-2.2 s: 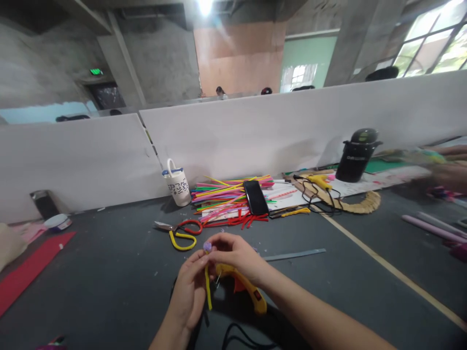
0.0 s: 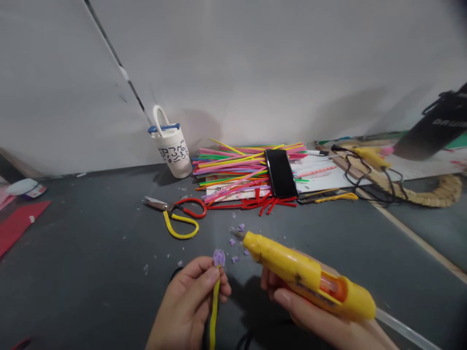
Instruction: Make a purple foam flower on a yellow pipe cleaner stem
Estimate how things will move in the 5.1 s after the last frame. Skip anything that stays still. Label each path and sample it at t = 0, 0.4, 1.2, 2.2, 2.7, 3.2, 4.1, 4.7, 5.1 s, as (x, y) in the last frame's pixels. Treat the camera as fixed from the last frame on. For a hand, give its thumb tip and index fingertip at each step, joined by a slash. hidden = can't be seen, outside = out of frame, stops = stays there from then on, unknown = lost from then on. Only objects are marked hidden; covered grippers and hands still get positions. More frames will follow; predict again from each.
purple foam flower on yellow pipe cleaner stem: (219, 264) (215, 262) (214, 264) (213, 263) (213, 262) (212, 262) (199, 252) (208, 255) (210, 256)
yellow hot glue gun: (310, 277) (314, 312) (311, 324) (309, 321) (306, 318) (303, 316) (271, 287) (268, 298) (268, 298)
left hand: (223, 269)/(219, 273) (222, 271)/(212, 266) (220, 269)/(215, 267) (221, 271)/(218, 265) (219, 270)/(217, 266) (220, 271)/(216, 265) (205, 257)/(205, 259) (213, 258)/(214, 259) (214, 259)/(215, 262)
right hand: (271, 293)/(266, 294) (273, 309)/(286, 335) (285, 307)/(285, 331) (268, 304)/(286, 330) unknown

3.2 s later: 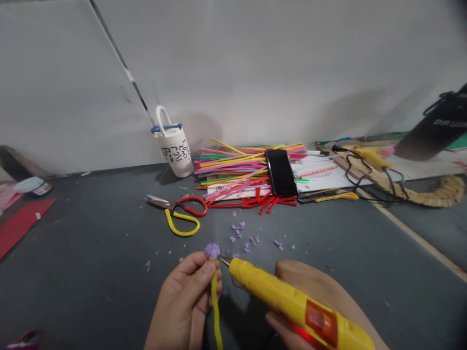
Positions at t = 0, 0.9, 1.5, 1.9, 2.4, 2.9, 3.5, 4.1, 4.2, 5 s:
purple foam flower on yellow pipe cleaner stem: (212, 257) (199, 247) (209, 250) (210, 251) (206, 253) (198, 258) (207, 261) (219, 257) (218, 261) (224, 270)
yellow hot glue gun: (299, 306) (270, 281) (266, 289) stops
small purple foam petal: hidden hidden hidden hidden (222, 263) (219, 261) (229, 273) (235, 262) (233, 265) (228, 270)
left hand: (220, 264)/(216, 260) (206, 251)/(205, 254) (213, 252)/(214, 254) (214, 253)/(215, 257) (224, 257)/(226, 264) (221, 262)/(217, 268) (232, 275)/(229, 281) (224, 261)/(219, 269) (225, 262)/(217, 276) (228, 270)/(228, 288)
right hand: (255, 296)/(270, 316) (268, 283)/(293, 302) (248, 230)/(243, 232) (228, 234)/(227, 224) (218, 252)/(224, 259) (225, 256)/(224, 263) (230, 270)/(235, 275) (239, 255)/(245, 264) (237, 258)/(242, 267) (234, 263)/(236, 276)

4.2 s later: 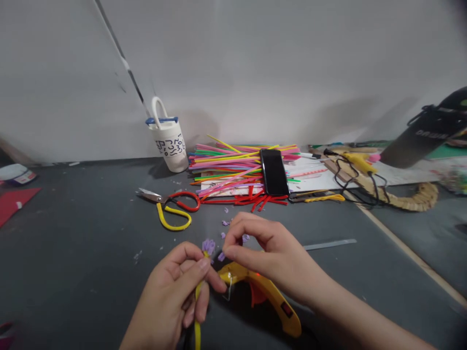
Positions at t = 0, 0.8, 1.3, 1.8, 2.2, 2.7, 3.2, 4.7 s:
purple foam flower on yellow pipe cleaner stem: (207, 253) (212, 262) (213, 262) (213, 261) (212, 261) (214, 262) (213, 265) (205, 247)
left hand: (213, 255)/(205, 268) (217, 263)/(215, 279) (216, 264)/(214, 280) (215, 264)/(213, 277) (215, 264)/(217, 273) (217, 271)/(219, 276) (221, 270)/(219, 276) (212, 252)/(212, 257)
right hand: (225, 250)/(230, 258) (222, 255)/(223, 267) (221, 253)/(225, 265) (223, 253)/(224, 265) (228, 258)/(224, 261) (225, 267)/(223, 272) (233, 269)/(226, 276) (248, 262)/(264, 276)

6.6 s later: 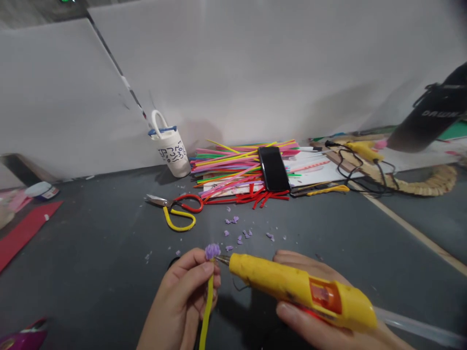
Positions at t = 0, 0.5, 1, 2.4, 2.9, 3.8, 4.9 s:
purple foam flower on yellow pipe cleaner stem: (212, 257) (212, 257) (211, 255) (189, 243) (192, 243) (183, 233) (195, 243)
yellow hot glue gun: (303, 287) (301, 289) hidden (256, 273) stops
left hand: (217, 266)/(211, 260) (217, 266)/(213, 257) (219, 265)/(211, 262) (194, 248)/(192, 246) (194, 246)/(194, 248) (193, 243)/(191, 240) (215, 252)/(212, 265)

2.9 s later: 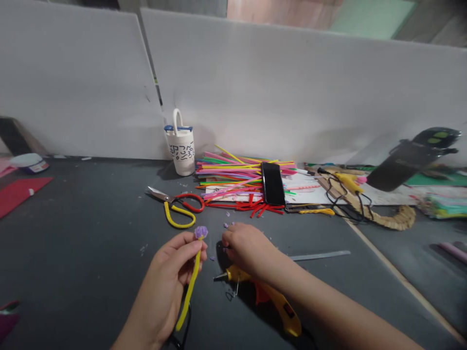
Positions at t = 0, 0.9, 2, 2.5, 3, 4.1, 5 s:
purple foam flower on yellow pipe cleaner stem: (201, 238) (192, 228) (205, 238) (209, 241) (222, 249) (222, 253) (223, 255)
small purple foam petal: hidden hidden (221, 251) (234, 247) (229, 254) hidden hidden
left hand: (203, 241)/(202, 243) (200, 238)/(198, 236) (224, 249)/(219, 261) (220, 244)/(226, 260) (227, 252)/(227, 276) (226, 256)/(224, 279) (231, 263)/(228, 283)
right hand: (231, 246)/(228, 250) (239, 238)/(232, 239) (223, 249)/(222, 251) (240, 243)/(245, 252) (236, 250)/(236, 260) (235, 251)/(239, 261) (237, 253)/(232, 261)

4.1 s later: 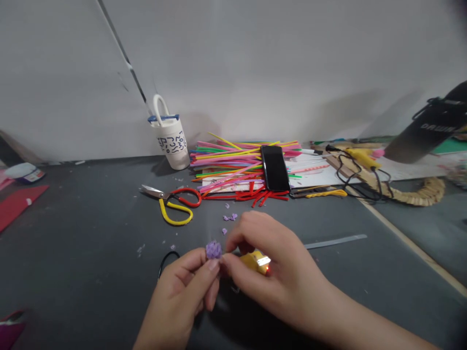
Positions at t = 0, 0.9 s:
left hand: (219, 256)/(219, 281) (223, 265)/(223, 286)

